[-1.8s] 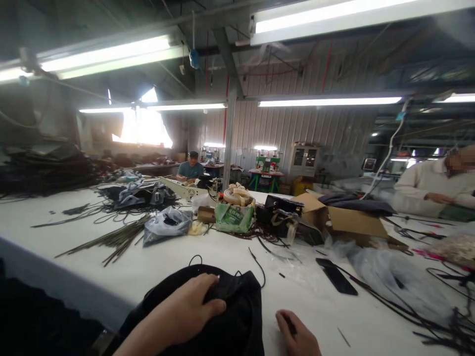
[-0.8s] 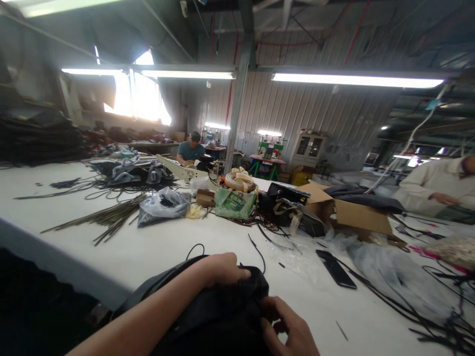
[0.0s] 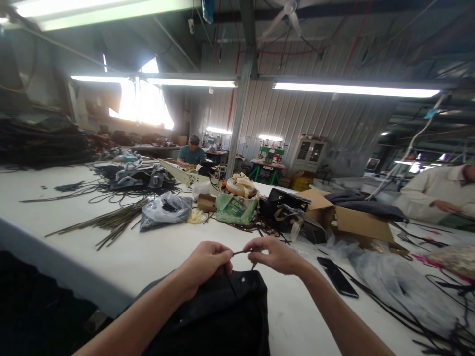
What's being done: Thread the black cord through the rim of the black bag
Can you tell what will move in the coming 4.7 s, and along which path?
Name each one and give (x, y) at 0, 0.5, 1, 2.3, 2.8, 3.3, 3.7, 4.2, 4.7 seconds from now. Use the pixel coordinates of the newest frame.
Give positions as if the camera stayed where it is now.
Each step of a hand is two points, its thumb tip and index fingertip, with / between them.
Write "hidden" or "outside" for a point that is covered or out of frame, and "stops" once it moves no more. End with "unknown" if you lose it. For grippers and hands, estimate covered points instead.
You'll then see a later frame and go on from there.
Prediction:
black fabric bag: (219, 321) (219, 321) (219, 321) hidden hidden (276, 294) (241, 310) (225, 324) (212, 322)
black cord: (239, 252) (246, 254) (236, 246) hidden hidden (231, 266) (230, 274) hidden hidden
left hand: (239, 253)/(235, 266) (227, 274)/(219, 285) (247, 252)/(244, 248) unknown

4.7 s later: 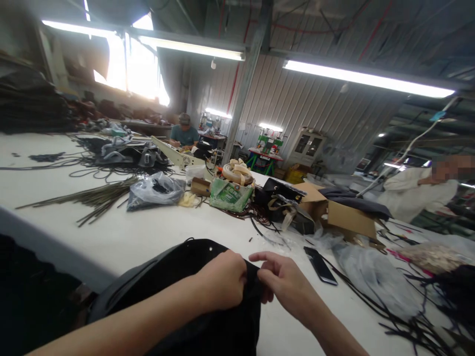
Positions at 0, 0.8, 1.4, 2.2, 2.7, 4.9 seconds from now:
black fabric bag: (200, 324) (166, 289) (157, 298) (159, 303) (176, 292) hidden
left hand: (243, 285)/(248, 297) (250, 282)/(250, 294) (239, 304)/(240, 312) (248, 307)/(251, 311) (254, 297)/(251, 314) unknown
right hand: (259, 277)/(248, 264) (256, 285)/(253, 265) (257, 291)/(257, 279) (262, 284)/(263, 283) (263, 304)/(256, 289) (419, 272)/(435, 281)

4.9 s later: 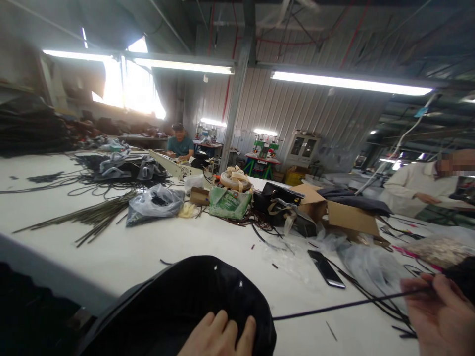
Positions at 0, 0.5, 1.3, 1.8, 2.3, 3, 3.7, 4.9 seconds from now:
black fabric bag: hidden hidden (179, 293) (198, 326) (200, 333) (186, 311) stops
black cord: (341, 306) (333, 304) (271, 313) (273, 313) (231, 278) (243, 243) (236, 230) (238, 243)
right hand: (420, 267)/(435, 276) (395, 249)/(405, 260) (249, 289)/(246, 290) (243, 291)/(239, 286) (241, 286)/(237, 278) (237, 227)/(230, 227) (233, 223)/(227, 226) (230, 215)/(230, 213)

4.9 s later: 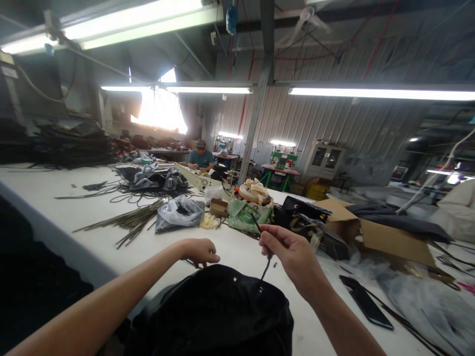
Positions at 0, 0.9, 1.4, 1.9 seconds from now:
black fabric bag: (215, 316) (220, 307) (214, 310) (210, 313)
black cord: (267, 259) (241, 270) (241, 271) (238, 273)
left hand: (217, 261)/(212, 265) (222, 269)/(225, 267) (220, 269)/(226, 268) (218, 270)/(227, 270)
right hand: (260, 231)/(257, 228) (244, 279)/(243, 279) stops

